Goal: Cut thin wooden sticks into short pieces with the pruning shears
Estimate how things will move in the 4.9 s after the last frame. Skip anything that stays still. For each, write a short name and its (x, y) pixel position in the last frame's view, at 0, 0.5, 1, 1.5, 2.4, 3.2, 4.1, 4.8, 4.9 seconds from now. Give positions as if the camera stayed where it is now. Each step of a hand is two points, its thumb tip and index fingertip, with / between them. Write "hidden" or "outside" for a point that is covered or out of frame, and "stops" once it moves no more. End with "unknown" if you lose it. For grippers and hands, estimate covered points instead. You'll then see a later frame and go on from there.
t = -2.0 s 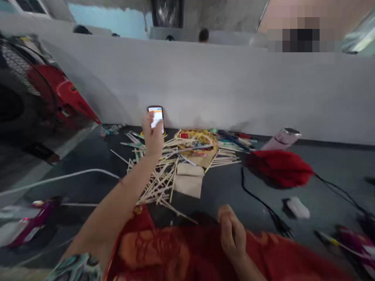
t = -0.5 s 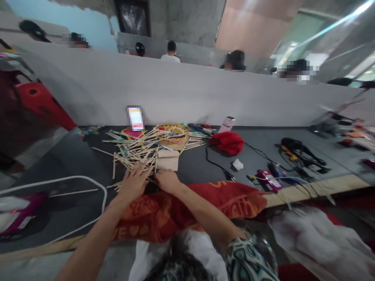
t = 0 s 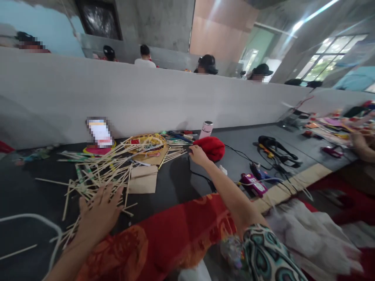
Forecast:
blue pipe cutter: (179, 138) (179, 138) (175, 140) (180, 190) stops
red and white handled pruning shears: (189, 133) (189, 133) (189, 133) (189, 133) (179, 155) (190, 166) stops
thin wooden stick: hidden hidden hidden hidden hidden hidden (151, 189) (140, 199) (140, 199)
left hand: (119, 203)/(122, 188) (139, 198)/(144, 183) (149, 200)/(150, 184) (153, 203)/(158, 196) (148, 204)/(155, 202) (128, 200)/(122, 199) (128, 213)/(128, 221) (100, 208)/(110, 189) (97, 209)/(108, 190)
right hand: (189, 152)/(188, 148) (182, 142)/(183, 138) (185, 149)/(183, 147) (188, 164)/(187, 162) (186, 158)/(187, 158) (180, 195)/(181, 191) (152, 187)/(149, 192) (143, 172)/(144, 171) (158, 160)/(156, 157)

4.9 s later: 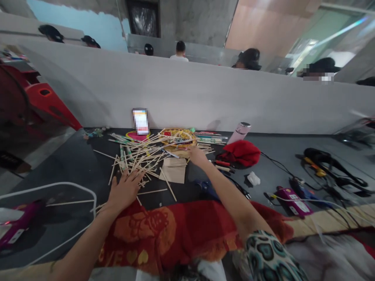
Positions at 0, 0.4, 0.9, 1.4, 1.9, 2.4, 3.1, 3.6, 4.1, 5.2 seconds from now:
thin wooden stick: hidden hidden hidden hidden hidden hidden hidden (202, 160) (205, 188) (166, 201)
pile of thin wooden sticks: (139, 158) (140, 156) (141, 157) (139, 154) (139, 159) (137, 164) (140, 165) (138, 170) stops
left hand: (137, 185)/(145, 172) (154, 169)/(152, 157) (162, 139)/(162, 135) (159, 152)/(162, 150) (151, 169)/(157, 164) (150, 173)/(156, 171) (138, 176)/(148, 171) (175, 200)/(182, 191) (159, 192)/(168, 182) (177, 185)/(178, 178)
right hand: (189, 154)/(186, 151) (189, 148)/(189, 142) (191, 143)/(190, 140) (192, 140)/(189, 133) (167, 155)/(165, 154) (170, 174)/(170, 174) (203, 158)/(204, 153) (212, 154)/(210, 154) (211, 199)/(209, 201) (203, 206)/(202, 200)

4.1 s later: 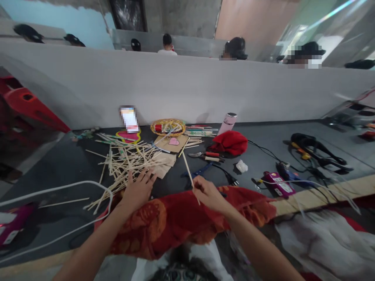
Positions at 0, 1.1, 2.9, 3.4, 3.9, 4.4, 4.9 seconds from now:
red and orange towel: (182, 219) (180, 217) (176, 272) (171, 244) (174, 228) (177, 222) (177, 222)
crumpled white tissue: (241, 166) (241, 166) (241, 166) (241, 166) (241, 166) (242, 167) (215, 177)
thin wooden stick: (191, 177) (151, 191) hidden hidden hidden (129, 217) (131, 214)
left hand: (149, 186)/(158, 176) (161, 176)/(163, 169) unknown
right hand: (196, 187)/(195, 189) (191, 195)/(190, 189) (338, 265)/(340, 256) (255, 196)/(251, 189) (231, 200)/(223, 192) (246, 175)/(243, 168) (222, 178)/(216, 176)

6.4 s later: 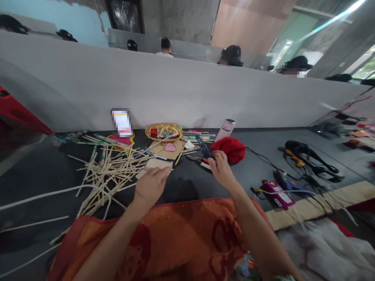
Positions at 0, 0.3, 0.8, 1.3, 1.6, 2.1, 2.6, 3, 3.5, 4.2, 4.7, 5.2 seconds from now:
blue pipe cutter: (205, 151) (203, 152) (179, 167) (180, 167) (201, 143) (203, 149) (209, 154) stops
red and white handled pruning shears: (202, 162) (202, 162) (202, 162) (202, 162) (202, 162) (202, 162) (208, 145) (192, 162) (178, 175) (174, 177) stops
thin wooden stick: (157, 181) (145, 177) (150, 178) (163, 176) (147, 178) (148, 183) (146, 184) (144, 182) (148, 177) (152, 183) stops
left hand: (165, 175)/(170, 169) (156, 171)/(159, 166) (158, 176)/(160, 169) (165, 179)/(166, 170) (157, 175)/(159, 164) (161, 178)/(162, 175) (160, 177)/(162, 173) (156, 174)/(157, 170) (155, 176)/(158, 170) (161, 178)/(164, 177) (162, 179)/(165, 181) (163, 180)/(165, 182)
right hand: (208, 160)/(208, 158) (197, 161)/(196, 151) (181, 184)/(176, 173) (182, 180)/(177, 176) (197, 155)/(197, 149) (204, 156)/(207, 153) (208, 153)/(206, 152) (194, 175)/(194, 172) (188, 188)/(178, 176) (183, 190)/(176, 177) (181, 188)/(175, 178) (182, 189)/(177, 181)

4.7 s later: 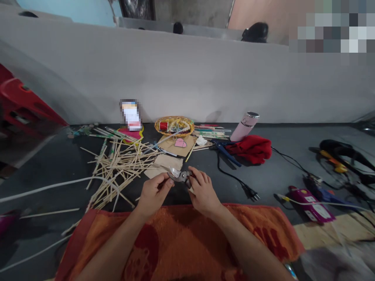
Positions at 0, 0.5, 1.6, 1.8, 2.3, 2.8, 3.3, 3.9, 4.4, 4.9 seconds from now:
red and white handled pruning shears: (183, 177) (184, 178) (185, 181) (186, 182) (187, 180) (186, 182) (186, 184) (186, 179) (185, 188) (185, 183)
thin wooden stick: (159, 183) (160, 185) (160, 186) (162, 187) (162, 188) (162, 188) (162, 188) (159, 186) (159, 193) (161, 189)
left hand: (172, 180)/(174, 182) (172, 181)/(174, 183) (173, 182)/(170, 193) (175, 184)/(172, 195) (175, 183)/(176, 187) (175, 183)/(178, 188) (175, 185)/(175, 195) (171, 181)/(172, 188) (173, 189)/(173, 198) (174, 186)/(175, 195)
right hand: (192, 190)/(186, 178) (193, 190)/(187, 181) (193, 190)/(189, 177) (194, 193)/(189, 171) (196, 193)/(190, 174) (194, 192)/(189, 170) (196, 195)/(188, 173) (193, 190)/(189, 171) (195, 202)/(187, 179) (194, 196)/(188, 173)

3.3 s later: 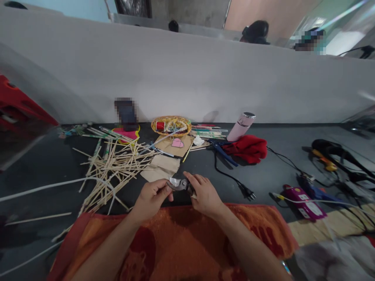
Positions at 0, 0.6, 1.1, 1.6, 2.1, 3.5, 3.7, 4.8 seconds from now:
red and white handled pruning shears: (183, 184) (183, 179) (182, 189) (182, 183) (182, 188) (201, 190) stops
yellow woven basket: (171, 126) (171, 126) (171, 126) (171, 126) (171, 126) (170, 126) (172, 122) (190, 100)
thin wooden stick: (158, 190) (155, 187) (155, 195) (157, 191) (157, 193) (160, 139) (161, 139) (151, 143)
red thread spool: (161, 126) (161, 126) (161, 126) (161, 126) (161, 126) (161, 126) (161, 124) (163, 135)
left hand: (172, 186)/(172, 197) (168, 182)/(169, 189) (169, 190)/(170, 200) (171, 188)/(171, 196) (169, 188)/(172, 196) (161, 141)/(161, 142) (159, 143)/(159, 144) (161, 145)/(160, 147)
right hand: (193, 196)/(185, 174) (190, 191)/(186, 171) (192, 203)/(184, 180) (191, 197)/(185, 173) (195, 201)/(186, 181) (189, 125)/(191, 126) (192, 124)/(193, 124) (206, 118)/(207, 115)

